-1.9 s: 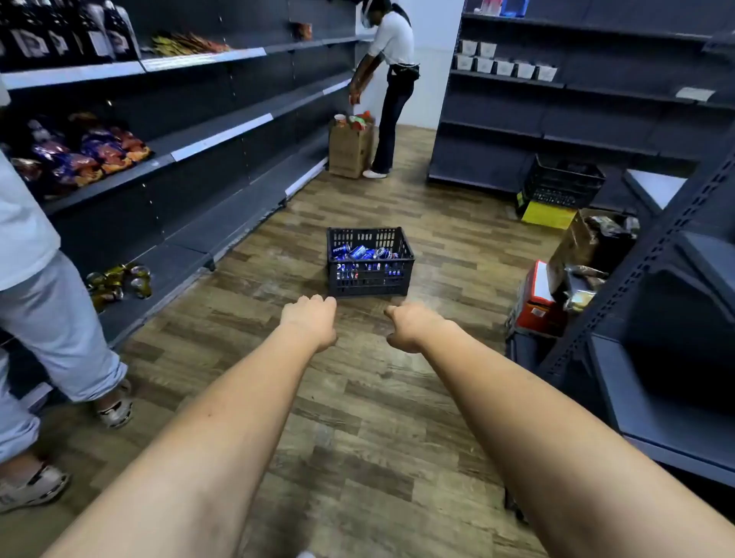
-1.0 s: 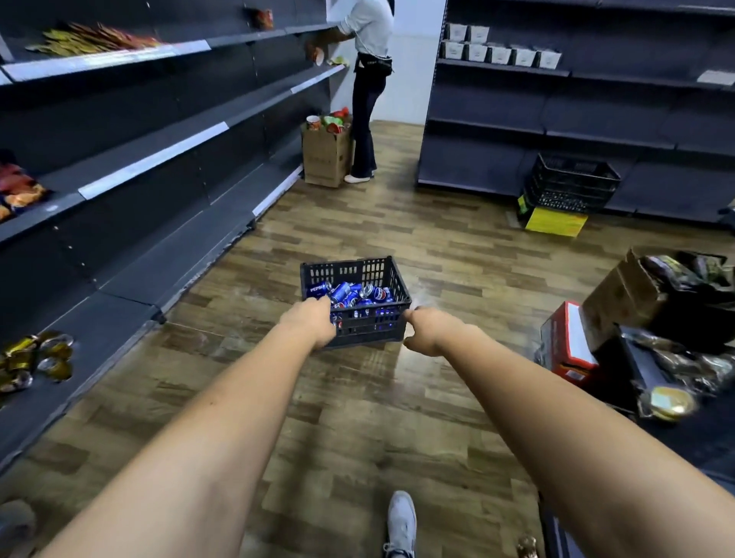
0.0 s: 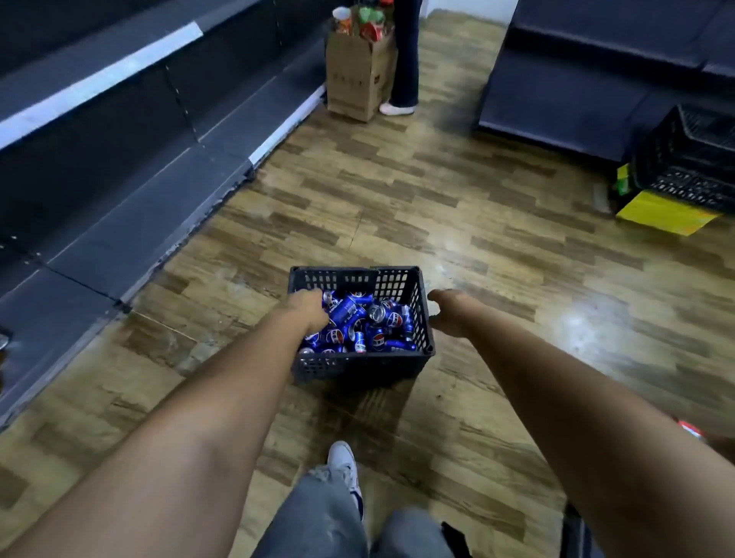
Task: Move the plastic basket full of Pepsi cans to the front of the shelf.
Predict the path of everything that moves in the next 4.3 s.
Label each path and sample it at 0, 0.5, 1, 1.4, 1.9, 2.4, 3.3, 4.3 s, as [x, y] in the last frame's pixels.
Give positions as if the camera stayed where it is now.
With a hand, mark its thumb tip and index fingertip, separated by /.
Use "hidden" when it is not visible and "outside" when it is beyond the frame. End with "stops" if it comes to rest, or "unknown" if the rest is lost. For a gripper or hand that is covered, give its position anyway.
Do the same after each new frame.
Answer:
black plastic basket of Pepsi cans: [361, 323] [361, 323] [361, 323] [358, 324] [357, 324] [357, 321] [364, 320] [369, 301]
left hand: [324, 312]/[320, 299] [347, 242]/[340, 240] [329, 276]/[314, 269] [296, 311]/[284, 315] [294, 315]/[286, 311] [295, 311]/[285, 308] [298, 308]/[288, 305] [300, 286]/[288, 285]
right hand: [427, 319]/[428, 301] [422, 254]/[420, 248] [417, 277]/[420, 276] [412, 308]/[423, 310] [418, 310]/[425, 311] [417, 311]/[425, 310] [421, 319]/[429, 319] [436, 296]/[442, 296]

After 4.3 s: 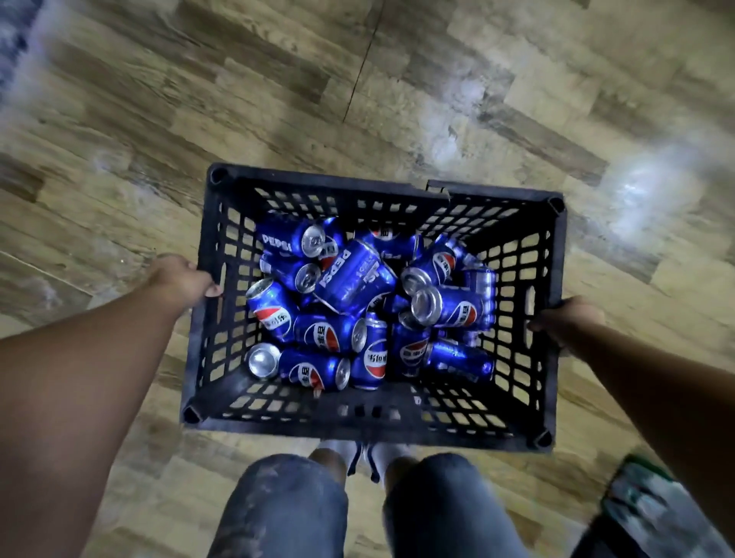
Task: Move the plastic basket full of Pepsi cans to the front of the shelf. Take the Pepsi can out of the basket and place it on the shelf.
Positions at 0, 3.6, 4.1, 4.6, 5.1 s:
black plastic basket of Pepsi cans: [377, 308] outside stops
blue Pepsi can: [447, 307] [447, 307] outside outside outside
left hand: [217, 287]/[192, 272] outside outside outside outside
right hand: [528, 328]/[542, 326] outside unknown

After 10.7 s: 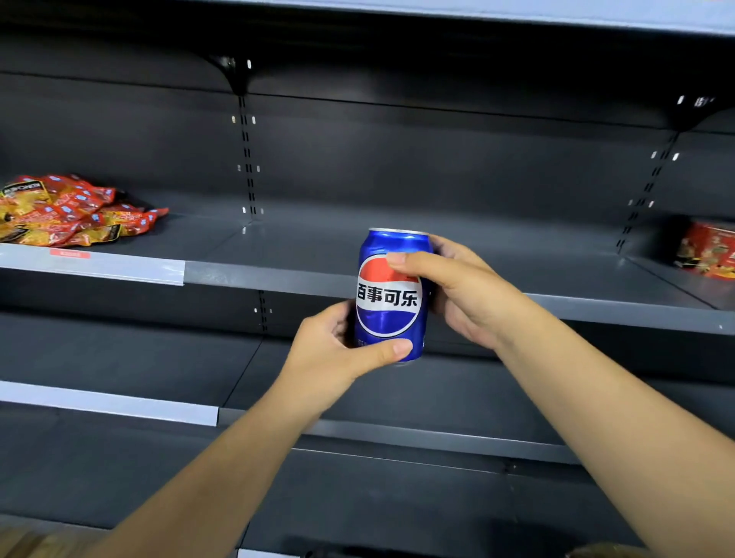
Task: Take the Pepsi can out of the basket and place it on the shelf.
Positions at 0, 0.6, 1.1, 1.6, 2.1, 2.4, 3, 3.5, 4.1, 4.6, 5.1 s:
blue Pepsi can: [393, 295] [421, 298] [403, 276] [325, 226] [277, 215] [264, 211] [263, 201] [265, 200] [274, 200] stops
left hand: [420, 356]/[394, 311] [445, 355]/[421, 310] [349, 340]/[337, 292] [286, 253]/[287, 228] [255, 217]/[257, 205] [244, 213]/[248, 204] [242, 230]/[259, 212] [244, 230]/[257, 208] [252, 232]/[262, 206] [254, 234]/[263, 220] [278, 244]/[286, 227]
right hand: [375, 273]/[378, 244] [392, 345]/[399, 305] [377, 314]/[394, 276] [305, 255]/[326, 232] [260, 238]/[282, 223] [250, 234]/[273, 219] [256, 222]/[277, 210] [259, 224]/[280, 219] [271, 224]/[287, 222] [274, 228]/[293, 218] [291, 237]/[305, 228]

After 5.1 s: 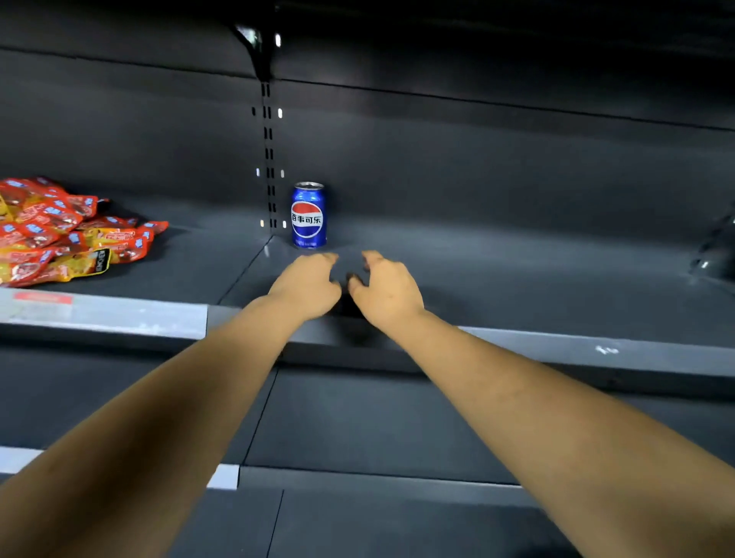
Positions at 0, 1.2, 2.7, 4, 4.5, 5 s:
left hand: [330, 281]/[334, 255] [382, 545]/[377, 536] outside outside outside [438, 498]/[454, 514]
right hand: [351, 273]/[363, 258] [443, 549]/outside outside outside outside outside/[516, 553]

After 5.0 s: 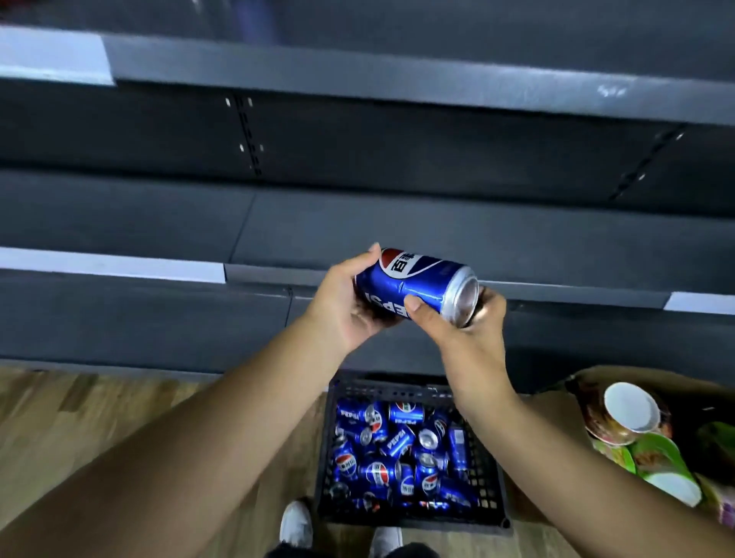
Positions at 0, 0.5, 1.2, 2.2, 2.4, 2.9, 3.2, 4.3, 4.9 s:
blue Pepsi can: [416, 286] [395, 158] hidden outside outside outside outside outside outside
left hand: [386, 248]/[401, 263] [381, 101]/[394, 105] outside outside outside outside outside outside outside
right hand: [405, 299]/[454, 287] [374, 239]/[446, 207] outside [414, 95]/[434, 23] [385, 49]/outside outside outside outside outside/[319, 8]

